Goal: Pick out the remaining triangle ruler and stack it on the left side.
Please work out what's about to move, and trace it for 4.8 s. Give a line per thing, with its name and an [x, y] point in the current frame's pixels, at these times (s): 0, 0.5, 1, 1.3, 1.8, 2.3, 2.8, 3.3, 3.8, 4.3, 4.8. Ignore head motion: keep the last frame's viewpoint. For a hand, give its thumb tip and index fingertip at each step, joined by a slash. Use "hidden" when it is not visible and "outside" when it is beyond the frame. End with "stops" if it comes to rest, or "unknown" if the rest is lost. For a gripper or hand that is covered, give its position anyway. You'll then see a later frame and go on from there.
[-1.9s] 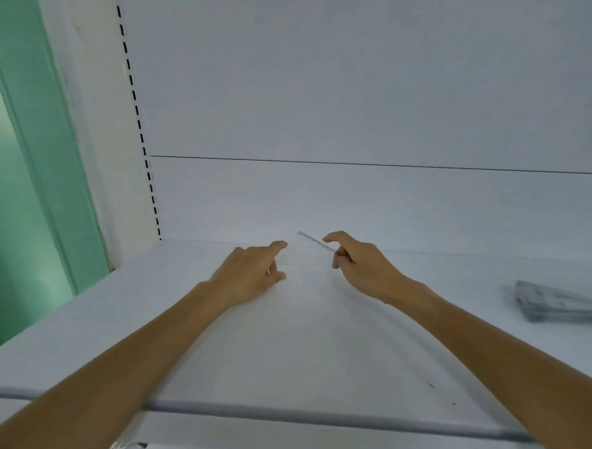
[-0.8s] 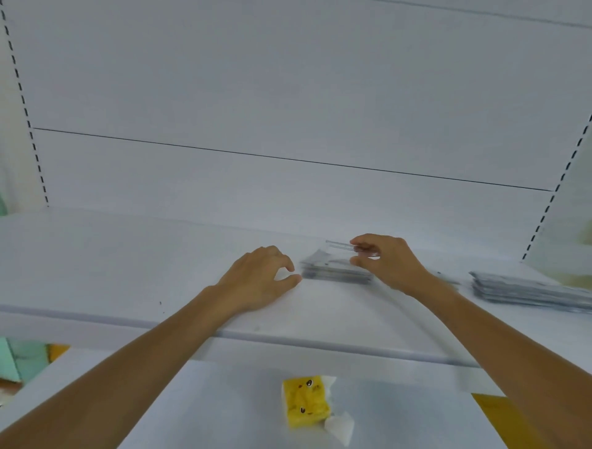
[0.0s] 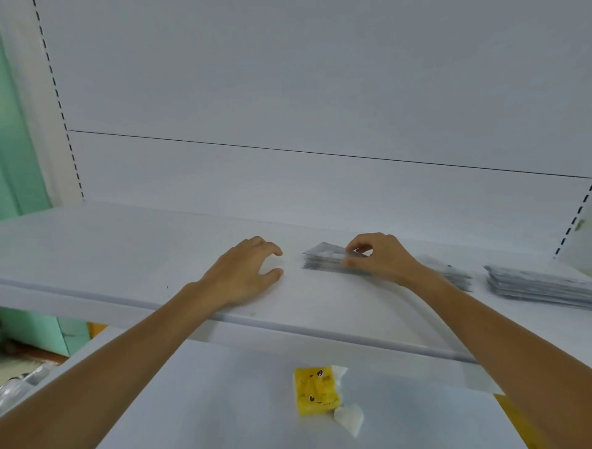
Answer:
clear plastic triangle ruler: [331, 251] [335, 251] [335, 251] [335, 251] [334, 249] [337, 251] [350, 248] [347, 248] [350, 246] [343, 234] [333, 239]
left hand: [282, 265]/[284, 249] [307, 267]/[303, 242] [331, 266]/[313, 228] [332, 260]/[322, 227] [334, 259]/[328, 232] [329, 256]/[325, 241] [330, 256]/[325, 234] [332, 255]/[326, 234] [325, 253]/[324, 230] [328, 256]/[323, 239] [330, 240]/[324, 240]
right hand: [342, 261]/[344, 252] [351, 276]/[356, 235] [348, 271]/[351, 239] [339, 266]/[343, 237] [334, 263]/[339, 244] [352, 244]/[344, 249] [351, 241]/[347, 238] [346, 243]/[353, 240] [358, 225]/[358, 225] [353, 226]/[348, 216] [338, 237]/[336, 231]

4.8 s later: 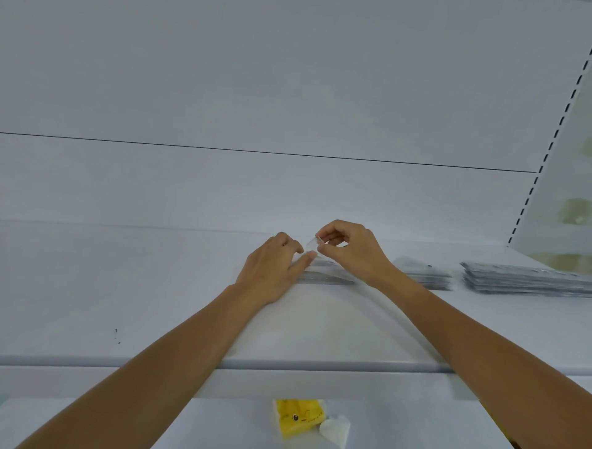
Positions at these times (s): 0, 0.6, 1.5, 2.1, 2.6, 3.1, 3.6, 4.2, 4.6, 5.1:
clear plastic triangle ruler: [313, 248] [352, 215] [332, 232] [345, 229] [310, 252] [302, 261] [312, 259] stops
left hand: [311, 249]/[302, 249] [308, 255]/[315, 245] [289, 227]/[295, 226] [317, 250]/[307, 209] [315, 248]/[299, 253] [317, 277]/[296, 240] [316, 279]/[300, 237] [315, 268]/[300, 247] [319, 270]/[308, 234] [303, 275]/[302, 242]
right hand: [318, 246]/[317, 239] [375, 222]/[368, 222] [333, 270]/[340, 228] [369, 224]/[364, 214] [331, 254]/[328, 257] [307, 261]/[312, 248] [309, 270]/[319, 249] [318, 269]/[326, 245] [320, 272]/[327, 242] [318, 273]/[319, 251]

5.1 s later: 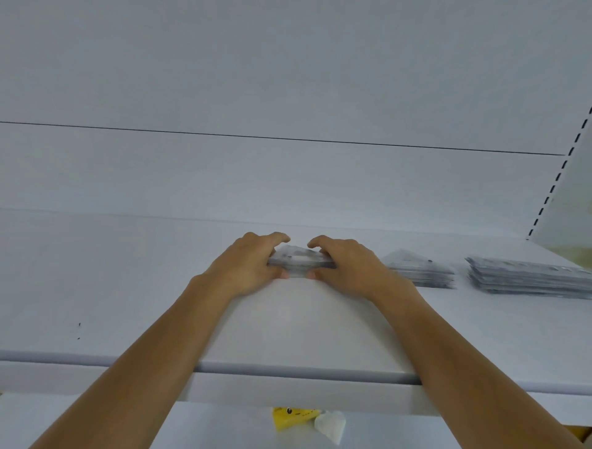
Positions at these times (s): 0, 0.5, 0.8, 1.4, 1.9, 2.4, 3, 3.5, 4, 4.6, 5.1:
left hand: [289, 269]/[290, 233] [296, 268]/[287, 236] [285, 267]/[286, 241] [274, 264]/[268, 265] [279, 263]/[269, 252] [277, 256]/[269, 262] [274, 263]/[267, 262] [262, 264]/[261, 272] [256, 265]/[255, 269] [271, 255]/[254, 267] [271, 269]/[249, 274]
right hand: [305, 267]/[309, 243] [304, 264]/[309, 241] [315, 270]/[315, 246] [333, 272]/[328, 245] [296, 277]/[280, 228] [294, 278]/[280, 249] [297, 280]/[279, 239] [344, 281]/[342, 262] [337, 280]/[337, 268] [285, 278]/[270, 246] [286, 280]/[271, 248]

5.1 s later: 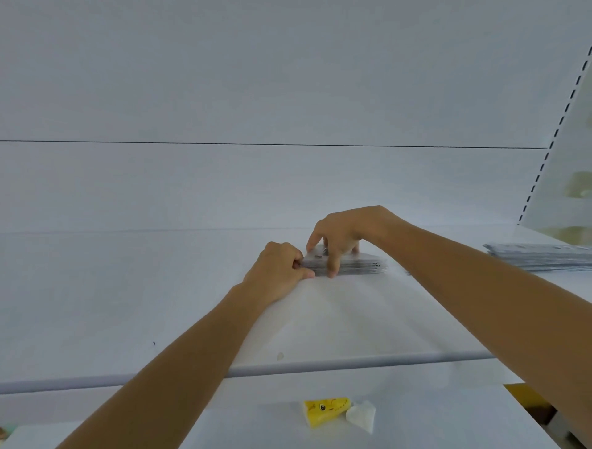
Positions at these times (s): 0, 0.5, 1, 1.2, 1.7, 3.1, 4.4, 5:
left hand: [313, 271]/[293, 277] [310, 269]/[298, 271] [311, 270]/[300, 273] [310, 266]/[297, 255] [409, 254]/[387, 229] [420, 263]/[408, 236] [424, 262]/[410, 233] [405, 259]/[399, 235]
right hand: [328, 279]/[304, 251] [373, 280]/[379, 263] [382, 276]/[390, 265] [376, 278]/[383, 263] [451, 269]/[427, 227] [448, 275]/[405, 248] [446, 273]/[422, 235] [457, 272]/[454, 250]

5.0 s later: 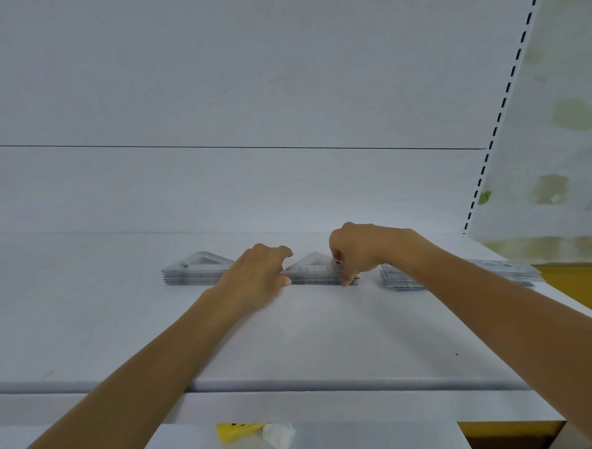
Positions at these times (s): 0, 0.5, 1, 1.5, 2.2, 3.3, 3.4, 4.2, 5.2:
left hand: [288, 270]/[290, 243] [297, 265]/[294, 242] [293, 265]/[291, 254] [289, 269]/[280, 262] [299, 272]/[276, 272] [290, 269]/[280, 263] [290, 271]/[279, 266] [290, 270]/[278, 268] [298, 264]/[286, 241]
right hand: [343, 286]/[344, 262] [311, 290]/[292, 248] [311, 287]/[301, 258] [345, 289]/[362, 271] [345, 286]/[356, 274] [319, 287]/[302, 245] [330, 290]/[318, 243] [344, 287]/[333, 252] [365, 257]/[348, 220]

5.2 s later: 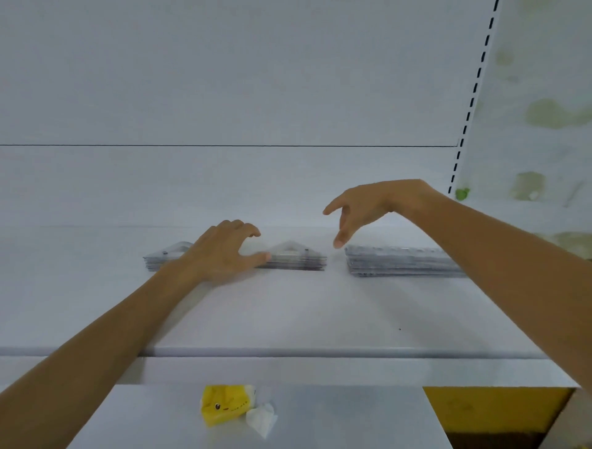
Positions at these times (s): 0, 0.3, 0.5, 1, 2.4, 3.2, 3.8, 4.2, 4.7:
left hand: [270, 253]/[262, 232] [343, 254]/[330, 226] [391, 267]/[379, 230] [384, 273]/[371, 252] [386, 269]/[371, 246] [370, 200]/[348, 216] [375, 229]/[352, 229] [391, 230]/[372, 239] [410, 238]/[397, 239]
right hand: [330, 246]/[321, 213] [400, 264]/[381, 229] [429, 279]/[404, 243] [431, 276]/[412, 245] [437, 273]/[417, 242] [476, 211]/[461, 233] [498, 222]/[474, 239] [500, 220]/[470, 242] [493, 221]/[472, 242]

